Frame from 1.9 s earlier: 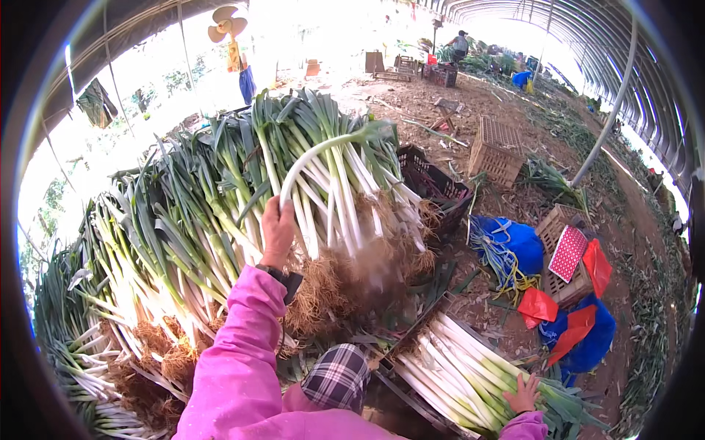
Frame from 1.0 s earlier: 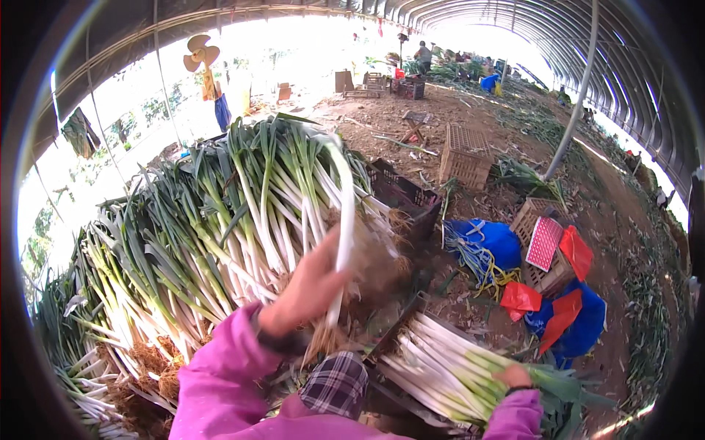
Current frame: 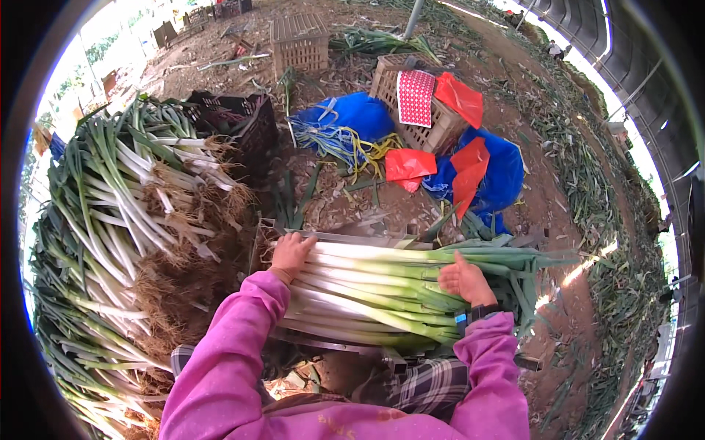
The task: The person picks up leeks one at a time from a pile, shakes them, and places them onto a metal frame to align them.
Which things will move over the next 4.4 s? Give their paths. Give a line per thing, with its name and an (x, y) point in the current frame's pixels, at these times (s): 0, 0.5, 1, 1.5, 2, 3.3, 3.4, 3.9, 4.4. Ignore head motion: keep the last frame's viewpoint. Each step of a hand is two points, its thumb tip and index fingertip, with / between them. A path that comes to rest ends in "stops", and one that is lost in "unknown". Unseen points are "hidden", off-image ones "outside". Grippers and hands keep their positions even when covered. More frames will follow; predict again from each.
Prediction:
single leek: (391, 255) (396, 256) (403, 254) (405, 260) (384, 257) hidden hidden hidden hidden
pair of leeks: hidden hidden hidden hidden hidden (222, 439) outside (455, 322) (393, 259)
left hand: (308, 247)/(314, 234) (304, 262)/(303, 246) (297, 267)/(297, 250) (309, 258)/(309, 243) (286, 227)/(286, 226) outside/(217, 423) (248, 425)/(254, 400) (350, 275)/(364, 257) (331, 255)/(340, 239)
right hand: (451, 255)/(443, 263) (442, 278)/(442, 258) (441, 280)/(439, 262) (450, 274)/(451, 248) (471, 283)/(477, 260) (371, 245)/(303, 221) (533, 283)/(508, 263) (589, 319)/(585, 316) (473, 248)/(462, 239)

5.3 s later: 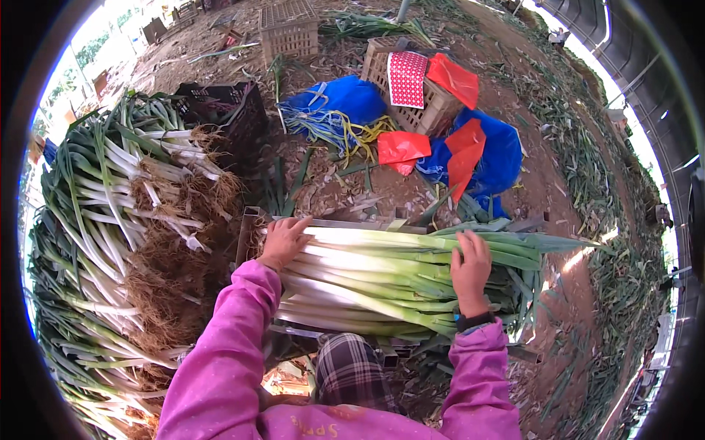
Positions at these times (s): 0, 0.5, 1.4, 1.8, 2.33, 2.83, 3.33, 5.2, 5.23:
pair of leeks: (391, 242) (370, 239) (371, 241) (371, 241) hidden hidden hidden hidden hidden
pair of leeks: hidden hidden hidden hidden (85, 229) (72, 259) (86, 284) (365, 253) (365, 253)
left hand: (311, 236)/(310, 217) (306, 234)/(301, 221) (344, 255)/(331, 235) (317, 250)/(327, 234) (104, 251)/(96, 256) (86, 282)/(88, 281) (110, 292)/(110, 294) (328, 282)/(325, 285) (328, 280)/(324, 283)
right hand: (457, 246)/(460, 233) (426, 246)/(422, 227) (428, 311)/(423, 299) (409, 270)/(414, 245) (406, 265)/(414, 238) (421, 266)/(431, 236) (397, 264)/(406, 236) (446, 321)/(451, 327) (442, 327)/(446, 330)

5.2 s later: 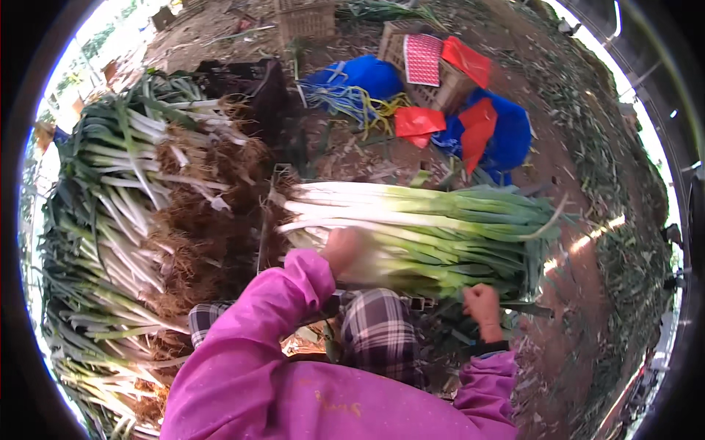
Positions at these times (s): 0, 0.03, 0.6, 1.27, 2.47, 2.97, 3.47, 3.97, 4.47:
small bunch of leeks: hidden hidden hidden hidden (149, 124) (111, 175) (107, 239) (174, 384) (434, 237)
left hand: (358, 242)/(355, 246) (358, 241)/(354, 245) (344, 256)/(350, 246) (365, 242)/(364, 242) (179, 118)/(159, 127) (134, 206)/(123, 203) (134, 297)/(136, 293) outside (303, 237)/(313, 226)
right hand: (468, 285)/(472, 292) (464, 291)/(467, 295) (456, 280)/(468, 268) (515, 272)/(531, 256) (486, 264)/(492, 239) (485, 260)/(484, 239) (251, 253)/(244, 233) (248, 159)/(208, 155) (592, 251)/(590, 234)

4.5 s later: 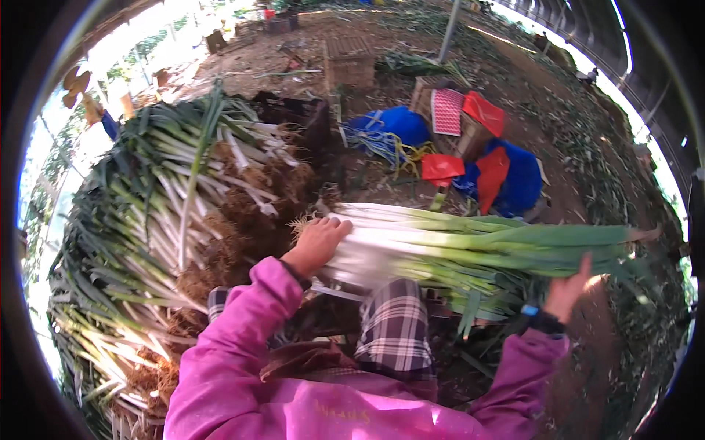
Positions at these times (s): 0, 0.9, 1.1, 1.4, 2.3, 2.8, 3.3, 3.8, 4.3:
small bunch of leeks: (435, 236) (432, 247) (431, 247) (410, 280) (411, 292) (424, 291) (407, 292) (392, 285) hidden
left hand: (331, 237)/(340, 229) (390, 252)/(395, 242) (393, 246)/(402, 231) (374, 273)/(380, 266) (376, 292)/(391, 281) (377, 290)/(390, 280) (374, 293)/(389, 282) (382, 262)/(385, 243) (358, 271)/(359, 268)
right hand: (575, 249)/(573, 237) (492, 292)/(499, 298) (479, 278)/(481, 278) (487, 298)/(485, 287) (433, 325)/(438, 321) (507, 279)/(513, 281) (551, 277)/(563, 282) (474, 270)/(463, 274) (447, 293)/(445, 287)

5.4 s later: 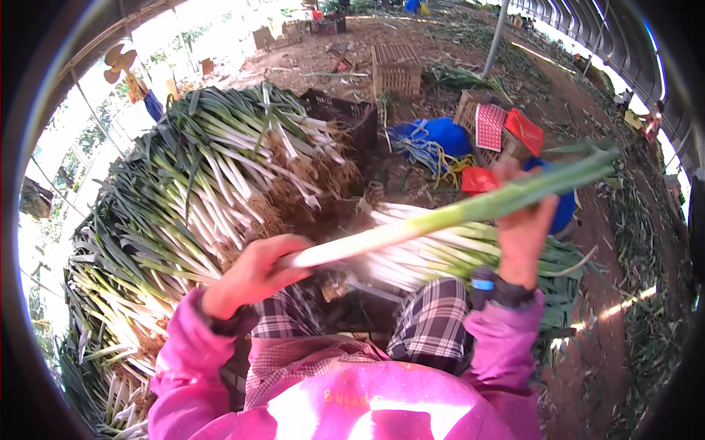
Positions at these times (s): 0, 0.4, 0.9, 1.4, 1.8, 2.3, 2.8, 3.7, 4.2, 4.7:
long slender leek: (424, 224) (458, 296) (450, 300) (447, 296) (461, 300) (464, 295) (464, 295) hidden hidden hidden
dry leek leaf: (575, 266) (575, 266) (575, 266) (575, 266) (575, 266) (579, 268) (578, 291) (623, 292) hidden hidden
left hand: (309, 268)/(311, 244) (396, 277)/(405, 269) (391, 285)/(404, 275) (387, 286)/(390, 269) (378, 269)/(378, 264) (372, 270)/(372, 264) (406, 237)/(404, 230) (408, 252)/(406, 244) (401, 271)/(405, 263) (273, 189)/(266, 180)
right hand: (546, 192)/(523, 170) (533, 310)/(529, 308) (511, 313)/(509, 314) (517, 315)/(524, 316) (533, 317)/(530, 328) (539, 274)/(543, 270) (532, 292)/(539, 289) (644, 275)/(652, 280) (479, 291)/(481, 288) (481, 294)/(483, 289)

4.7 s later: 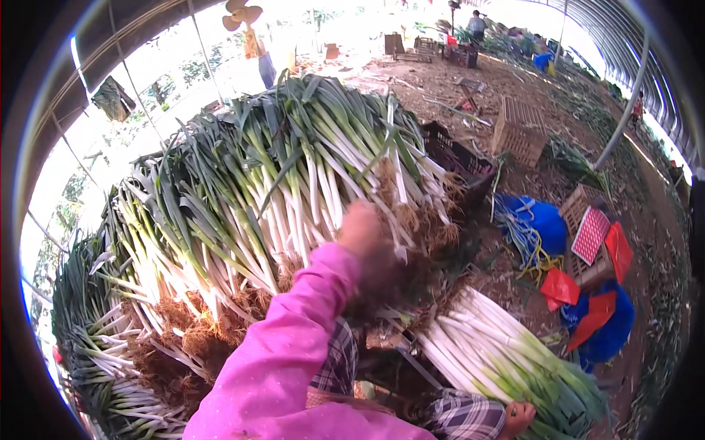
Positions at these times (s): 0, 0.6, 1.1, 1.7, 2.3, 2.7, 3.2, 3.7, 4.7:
thick leek: (390, 143) (414, 158) (358, 178) (315, 343) outside (506, 416) (523, 402) (544, 357) (549, 350)
left hand: (385, 226)/(381, 212) (421, 188)/(411, 188) (336, 236)/(341, 231) (190, 425)/(202, 404) (403, 345)/(419, 334) (440, 342)/(444, 342) (463, 350)/(473, 345) (493, 314)/(502, 308) (492, 310)/(501, 301)
right hand: (517, 411)/(521, 407) (518, 413)/(522, 415) (528, 383)/(529, 386) (417, 236)/(397, 223) unknown

